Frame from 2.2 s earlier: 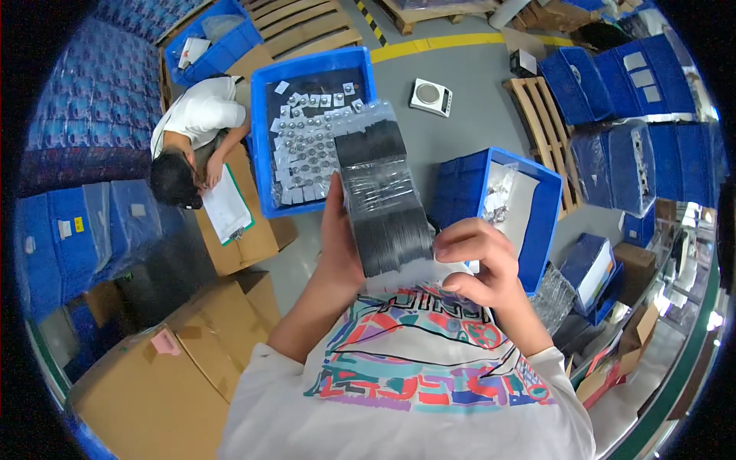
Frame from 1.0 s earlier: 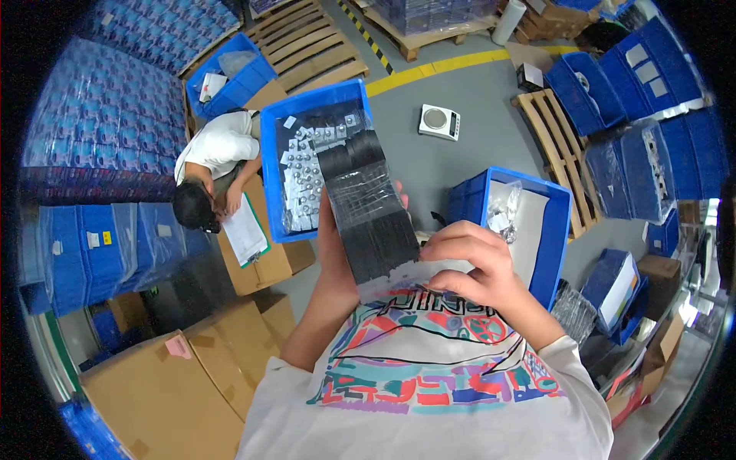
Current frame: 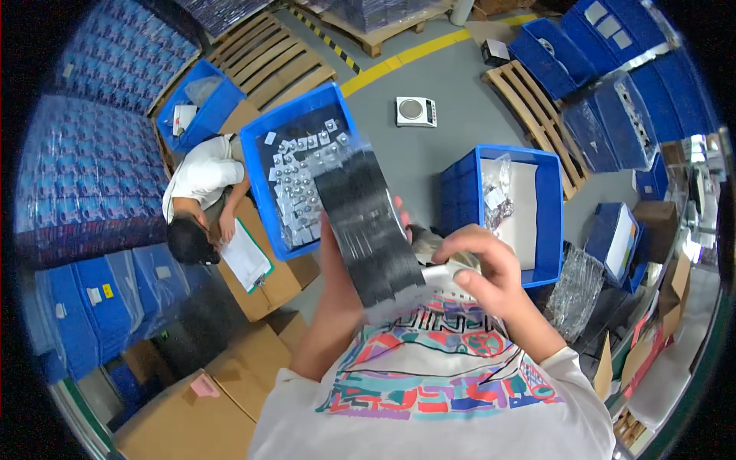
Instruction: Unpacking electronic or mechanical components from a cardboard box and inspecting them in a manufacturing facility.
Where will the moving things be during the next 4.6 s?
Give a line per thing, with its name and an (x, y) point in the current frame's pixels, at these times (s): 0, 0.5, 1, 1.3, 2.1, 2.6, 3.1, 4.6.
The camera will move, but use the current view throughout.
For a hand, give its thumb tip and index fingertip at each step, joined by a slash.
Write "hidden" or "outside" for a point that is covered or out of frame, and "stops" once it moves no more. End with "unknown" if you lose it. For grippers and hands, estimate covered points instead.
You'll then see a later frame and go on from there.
plastic-wrapped stack of thin black sheets: (368, 233) (434, 297) (504, 381) (507, 387) (540, 393) (544, 414) (542, 414) (533, 399)
left hand: (323, 211)/(383, 194) (415, 251)/(462, 269) (515, 349)/(511, 356) (530, 359)/(522, 369) (575, 385)/(596, 349) (556, 405)/(579, 392) (555, 407)/(576, 398) (565, 391)/(576, 378)
right hand: (449, 277)/(443, 250) (509, 313)/(515, 246) (579, 401)/(569, 353) (564, 400)/(570, 368) (557, 399)/(541, 366) (552, 402)/(538, 401) (546, 404)/(531, 410) (553, 401)/(527, 379)

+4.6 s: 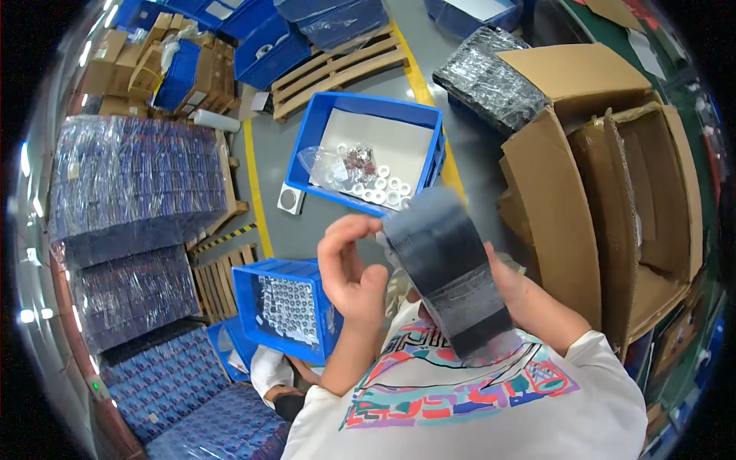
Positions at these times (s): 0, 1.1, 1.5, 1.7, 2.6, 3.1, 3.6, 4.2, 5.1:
left hand: (379, 259)/(364, 231) (389, 263)/(374, 234) (388, 265)/(374, 235) (388, 266)/(374, 235) (384, 266)/(367, 249) (386, 265)/(380, 238) (382, 267)/(371, 248) (387, 263)/(381, 242) (395, 254)/(382, 234)
right hand: (484, 238)/(415, 269) (494, 249)/(420, 260) (493, 251)/(421, 260) (492, 252)/(421, 261) (493, 254)/(423, 262) (494, 253)/(425, 262) (490, 252)/(424, 263) (492, 252)/(425, 261) (500, 251)/(429, 264)

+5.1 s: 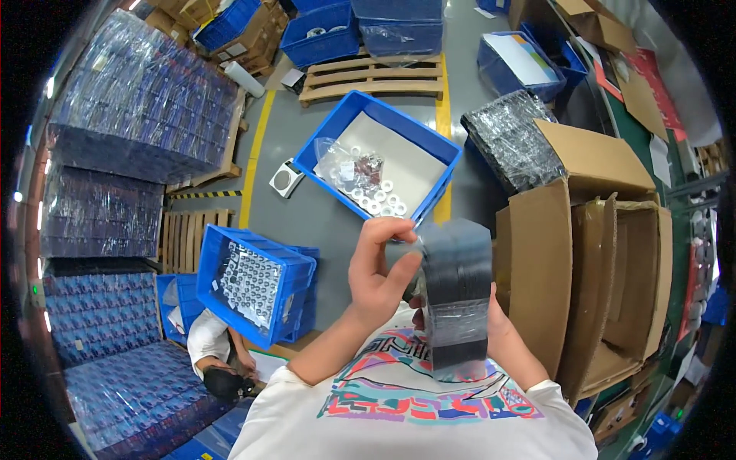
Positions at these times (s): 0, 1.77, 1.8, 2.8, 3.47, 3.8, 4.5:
plastic-wrapped stack of thin black sheets: (458, 298) (446, 303) (446, 304) (480, 308) (453, 303) (421, 286) (320, 233)
left hand: (415, 253)/(410, 231) (410, 261)/(405, 245) (409, 259)/(405, 241) (456, 255)/(452, 245) (436, 239)/(440, 226) (404, 216)/(417, 200) (293, 172)/(297, 168)

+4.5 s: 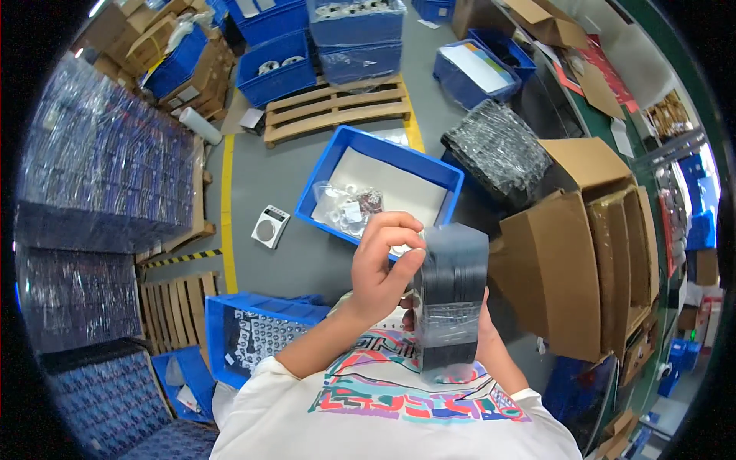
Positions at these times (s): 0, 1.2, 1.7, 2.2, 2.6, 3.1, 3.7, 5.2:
plastic-wrapped stack of thin black sheets: (451, 301) (438, 294) (432, 303) (421, 308) (422, 307) (437, 308) (447, 305) (431, 307)
left hand: (418, 251)/(417, 244) (404, 246)/(397, 240) (400, 264)/(395, 254) (386, 278)/(382, 269) (385, 275)/(379, 268) (400, 271)/(397, 256) (412, 265)/(418, 249) (397, 266)/(396, 249)
right hand: (490, 280)/(413, 281) (478, 273)/(401, 281) (472, 293)/(403, 286) (463, 303)/(402, 294) (461, 302)/(403, 294) (470, 301)/(407, 295) (482, 291)/(413, 289) (465, 292)/(402, 292)

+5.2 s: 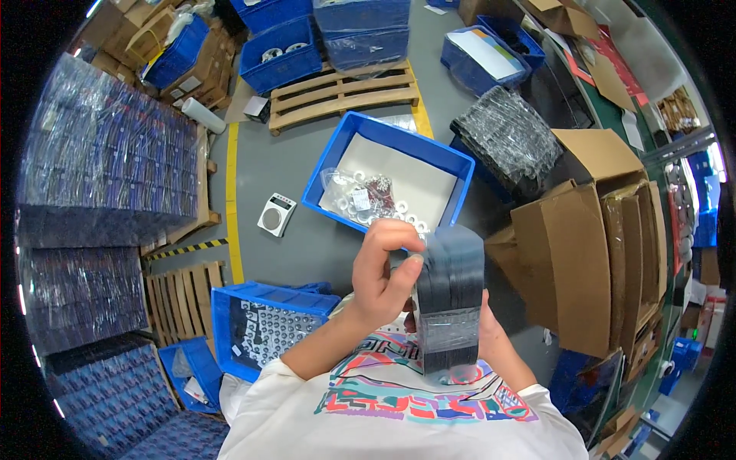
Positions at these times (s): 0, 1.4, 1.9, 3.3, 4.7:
left hand: (418, 260)/(417, 243) (430, 264)/(435, 250) (427, 262)/(427, 256) (416, 258)/(419, 251) (417, 261)/(420, 255)

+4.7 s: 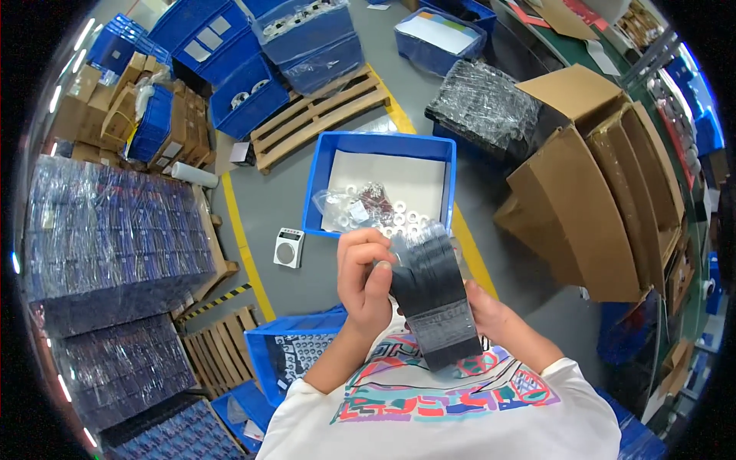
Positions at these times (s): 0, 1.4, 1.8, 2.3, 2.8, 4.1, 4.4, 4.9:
plastic-wrapped stack of thin black sheets: (435, 301) (437, 304) (437, 299) (439, 300) (433, 297) (447, 284) (453, 261) (448, 243)
left hand: (385, 264)/(388, 256) (390, 267)/(393, 266) (394, 272)/(391, 265) (396, 268)/(395, 249) (386, 266)/(385, 259) (398, 307)/(390, 296) (400, 266)/(397, 262) (387, 224)/(391, 221)
right hand: (477, 279)/(409, 280) (466, 280)/(411, 289) (470, 274)/(413, 285) (470, 268)/(408, 288) (468, 264)/(403, 287) (449, 243)/(428, 304) (455, 221)/(422, 279) (461, 204)/(404, 251)

